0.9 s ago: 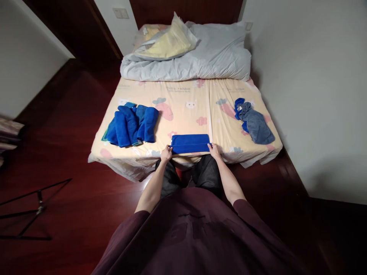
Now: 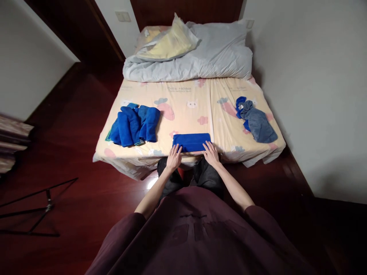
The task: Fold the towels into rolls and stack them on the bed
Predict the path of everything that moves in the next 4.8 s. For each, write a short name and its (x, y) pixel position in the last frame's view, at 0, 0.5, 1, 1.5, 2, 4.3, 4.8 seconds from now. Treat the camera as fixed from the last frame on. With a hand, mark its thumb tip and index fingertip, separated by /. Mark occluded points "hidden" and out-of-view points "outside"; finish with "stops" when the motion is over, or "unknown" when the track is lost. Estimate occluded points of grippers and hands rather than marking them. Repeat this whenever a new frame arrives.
bright blue towel: (192, 142) (192, 142) (192, 143) (193, 145) (193, 145) (188, 137) (163, 123)
left hand: (181, 156)/(182, 147) (184, 154)/(187, 144) (179, 151)/(184, 146) (177, 146)/(176, 144) (176, 142)/(175, 145) (181, 128)/(179, 128) (164, 116)/(160, 114)

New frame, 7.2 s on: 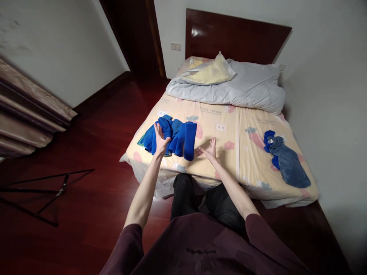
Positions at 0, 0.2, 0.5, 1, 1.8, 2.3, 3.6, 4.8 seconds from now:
grey-blue towel with white lettering: (290, 163) (290, 163) (290, 163) (290, 163) (288, 163) (289, 165) (241, 192) (235, 208)
left hand: (171, 131)/(155, 123) (177, 132)/(163, 123) (198, 145)/(198, 139) (189, 139)/(192, 134) (189, 164)/(194, 151) (200, 196)/(203, 193) (238, 220)/(240, 212) (193, 185)/(197, 181)

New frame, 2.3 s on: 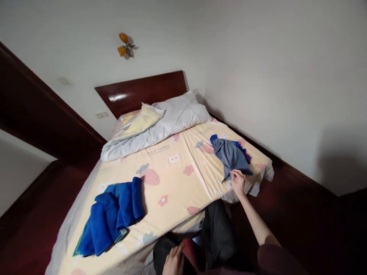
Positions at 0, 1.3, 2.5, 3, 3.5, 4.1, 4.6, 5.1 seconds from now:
grey-blue towel with white lettering: (231, 157) (203, 220) (204, 246) (197, 249) (182, 220) (178, 228) (193, 208) (175, 158)
left hand: (182, 253)/(187, 245) (209, 262)/(211, 246) (157, 256)/(161, 244) outside (63, 264)/(71, 256) outside (116, 208)/(116, 211) (105, 191)/(109, 187)
right hand: (233, 172)/(229, 172) (208, 252)/(204, 251) (239, 235)/(234, 227) (266, 212)/(256, 211) (252, 164)/(242, 163) (259, 182)/(262, 182) (232, 155)/(236, 154) (232, 139)/(232, 138)

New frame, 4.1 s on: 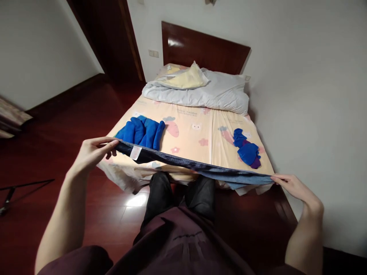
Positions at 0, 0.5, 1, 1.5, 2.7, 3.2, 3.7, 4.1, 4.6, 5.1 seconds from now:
grey-blue towel with white lettering: (192, 167) (200, 166) (209, 123) (201, 147) (201, 151) (201, 149) stops
left hand: (121, 142)/(121, 142) (154, 131)/(151, 133) (155, 114)/(155, 114) (159, 159)/(161, 160) (156, 164)/(160, 164) (170, 152)/(173, 150) (188, 157)/(188, 151) stops
right hand: (270, 177)/(269, 181) (254, 150)/(258, 151) (264, 138)/(264, 137) (238, 166)/(236, 166) (239, 175)/(236, 175) (216, 158)/(217, 153) (188, 156)/(188, 151) (191, 156)/(192, 151) (220, 159)/(222, 154) (225, 160)/(227, 156)

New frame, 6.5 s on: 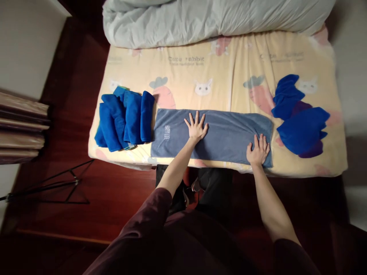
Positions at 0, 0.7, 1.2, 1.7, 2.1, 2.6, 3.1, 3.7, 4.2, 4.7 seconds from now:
grey-blue towel with white lettering: (212, 136) (217, 135) (212, 132) (212, 132) (212, 132) (199, 131) (202, 132) (198, 132) stops
left hand: (210, 125)/(207, 114) (168, 109)/(170, 107) (184, 119)/(183, 110) (172, 126)/(167, 118) (175, 141)/(172, 131) stops
right hand: (251, 146)/(255, 135) (250, 146)/(254, 136) (251, 146)/(255, 135) (250, 145)/(255, 136) (252, 145)/(259, 136) (259, 117)/(263, 116) (271, 115)/(274, 110) (256, 118)/(261, 111) (253, 136)/(256, 128) (264, 146)/(269, 138)

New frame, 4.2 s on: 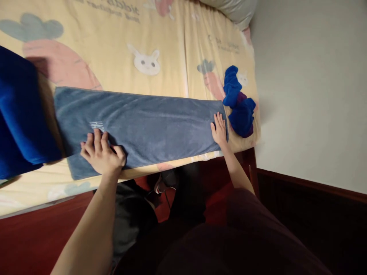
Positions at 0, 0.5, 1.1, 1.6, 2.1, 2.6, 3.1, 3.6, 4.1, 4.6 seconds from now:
grey-blue towel with white lettering: (159, 130) (159, 130) (159, 130) (159, 130) (159, 130) (159, 130) (170, 129) (171, 126) (171, 125) (180, 133)
left hand: (119, 146)/(106, 129) (119, 146)/(106, 130) (119, 144)/(107, 131) (123, 143)/(111, 131) (123, 141)/(109, 132) (170, 163)/(169, 150) (186, 173)/(183, 163) (178, 155)/(181, 155) (174, 157)/(178, 157) (176, 168)/(178, 174)
right hand: (212, 124)/(213, 115) (221, 132)/(223, 124) (202, 104)/(207, 97) (154, 109)/(153, 97) (162, 90)/(154, 86) (166, 94)/(162, 90) (165, 88)/(163, 89) (162, 96)/(163, 92) (162, 93)/(161, 91) (167, 75)/(165, 75)

